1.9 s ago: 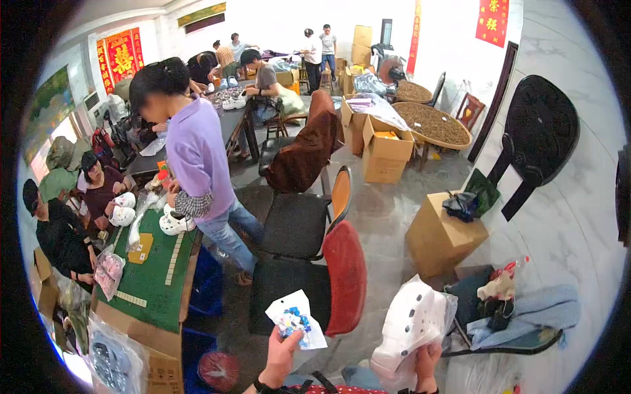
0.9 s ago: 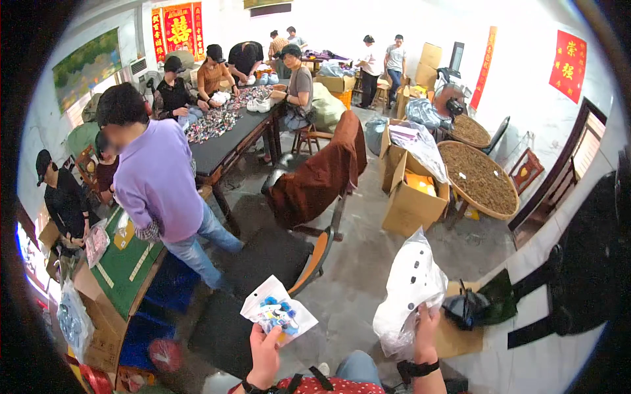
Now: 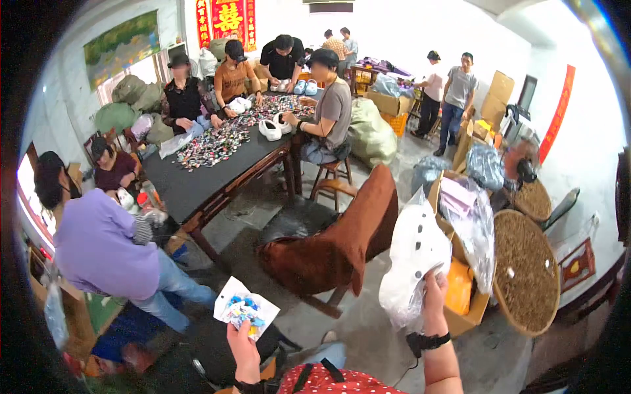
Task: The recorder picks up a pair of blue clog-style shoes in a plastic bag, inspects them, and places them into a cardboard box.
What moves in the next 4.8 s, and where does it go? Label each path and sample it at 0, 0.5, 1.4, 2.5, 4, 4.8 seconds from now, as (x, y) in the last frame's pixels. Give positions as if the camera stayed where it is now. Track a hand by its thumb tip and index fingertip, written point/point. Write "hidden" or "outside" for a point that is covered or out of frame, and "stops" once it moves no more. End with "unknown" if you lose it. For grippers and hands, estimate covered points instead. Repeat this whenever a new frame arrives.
small packet of blue shoe charms: (245, 309) (307, 218) (329, 131) (326, 134) hidden hidden
white clogs in clear plastic bag: (415, 258) (428, 194) (374, 153) (346, 151) (297, 122) (297, 122)
white clog with charms: (282, 123) (282, 123) (282, 123) (282, 123) (274, 122) (268, 123)
left hand: (245, 319)/(238, 306) (312, 227)/(301, 222) (333, 135)/(327, 132) (326, 134)/(323, 138) (336, 160)/(331, 165) (330, 158)/(326, 164)
right hand: (429, 271)/(426, 271) (439, 192)/(438, 192) (392, 136)/(391, 139) (358, 132)/(356, 132) (266, 136)/(264, 129) (268, 137)/(264, 130)

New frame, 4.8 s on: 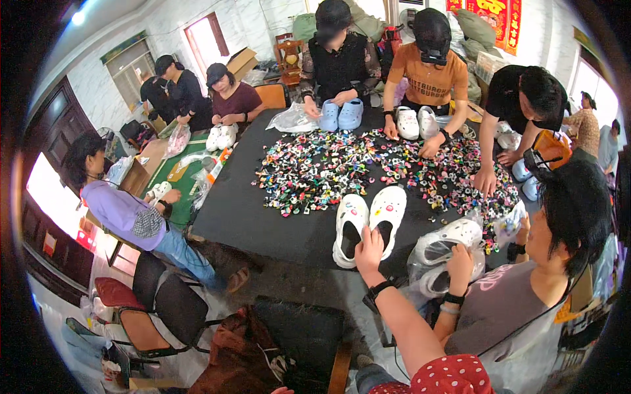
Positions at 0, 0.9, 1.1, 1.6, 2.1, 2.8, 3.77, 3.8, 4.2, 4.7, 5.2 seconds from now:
left hand: outside/(288, 389) outside/(288, 391) outside/(286, 392) outside outside outside outside/(145, 393) outside/(142, 391) (123, 374)/(122, 371) (100, 339)/(99, 335) (90, 300)/(90, 296)
right hand: (363, 242)/(368, 227) (361, 238)/(370, 226) (362, 235)/(371, 220) (342, 273)/(340, 262) outside outside (136, 391)/(136, 388) (133, 388)/(133, 386) (112, 362)/(113, 361) (91, 319)/(93, 317) (86, 283)/(88, 281)

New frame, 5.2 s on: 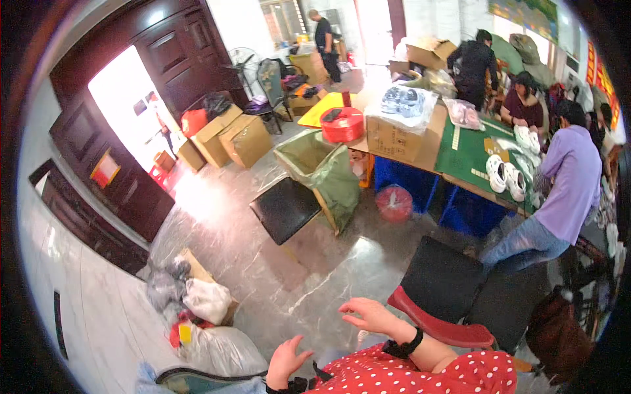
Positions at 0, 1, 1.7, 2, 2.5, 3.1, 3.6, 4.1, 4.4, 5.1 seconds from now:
left hand: (310, 352)/(298, 337) (314, 191)/(316, 180) (358, 141)/(361, 134) (364, 117)/(366, 113) (375, 102)/(377, 97) (389, 115)/(384, 99) (390, 120)/(381, 105) (390, 122)/(380, 107) (391, 120)/(381, 105) (389, 115)/(383, 106)
right hand: (345, 318)/(343, 311) (379, 218)/(385, 217) (418, 163)/(421, 162) (418, 147)/(421, 146) (418, 121)/(424, 119) (410, 112)/(426, 114) (409, 117)/(423, 118) stops

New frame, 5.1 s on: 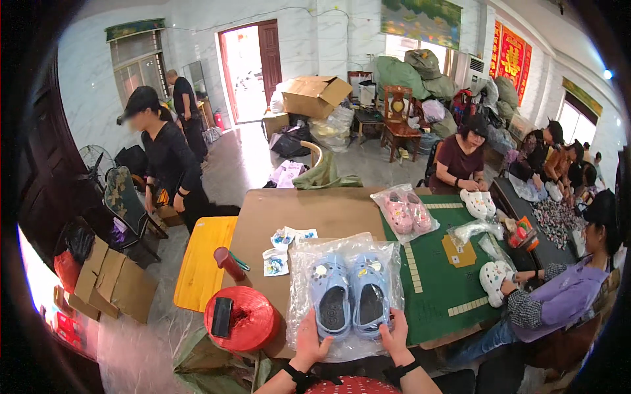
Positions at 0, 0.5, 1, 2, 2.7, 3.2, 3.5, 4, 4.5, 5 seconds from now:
left hand: (334, 336)/(311, 310) (315, 325)/(311, 307) (322, 346)/(297, 323) (332, 342)/(318, 331) (330, 347)/(319, 327) (325, 338)/(303, 318) (331, 325)/(314, 313) (338, 325)/(322, 307) (317, 328)/(305, 314) (325, 333)/(303, 317)
right hand: (380, 325)/(390, 310) (381, 321)/(390, 307) (384, 331)/(398, 316) (387, 318)/(393, 313) (385, 320)/(397, 312) (390, 315)/(407, 297) (399, 305)/(401, 299) (386, 305)/(397, 296) (372, 321)/(384, 305) (368, 335)/(388, 311)

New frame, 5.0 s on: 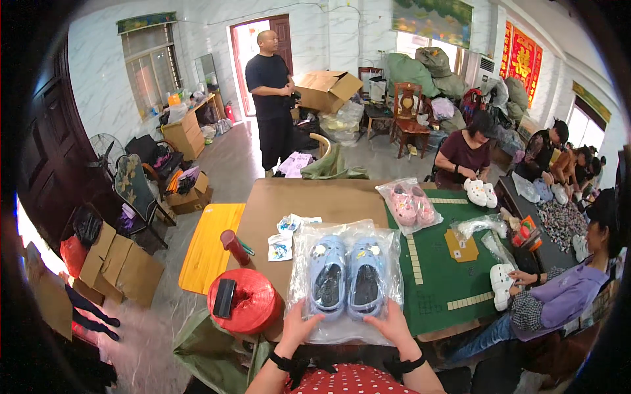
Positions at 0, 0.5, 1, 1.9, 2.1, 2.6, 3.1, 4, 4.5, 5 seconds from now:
left hand: (323, 316)/(303, 300) (326, 318)/(305, 302) (328, 319)/(306, 303) (326, 319)/(304, 304) (325, 319)/(304, 304) (320, 321)/(298, 305) (312, 320)/(293, 303) (309, 313)/(288, 293) (312, 316)/(290, 298) (302, 311)/(287, 290)

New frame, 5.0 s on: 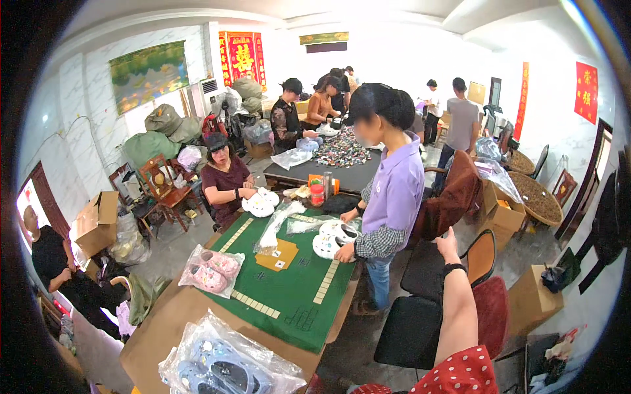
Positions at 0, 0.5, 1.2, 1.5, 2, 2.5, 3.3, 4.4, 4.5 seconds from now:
right hand: (439, 237)/(454, 225) (429, 236)/(445, 225) (363, 286)/(366, 275) (293, 346)/(288, 336) (241, 374)/(233, 366) outside/(220, 393) (245, 385)/(233, 378) (256, 382)/(253, 350) (256, 381)/(255, 350)

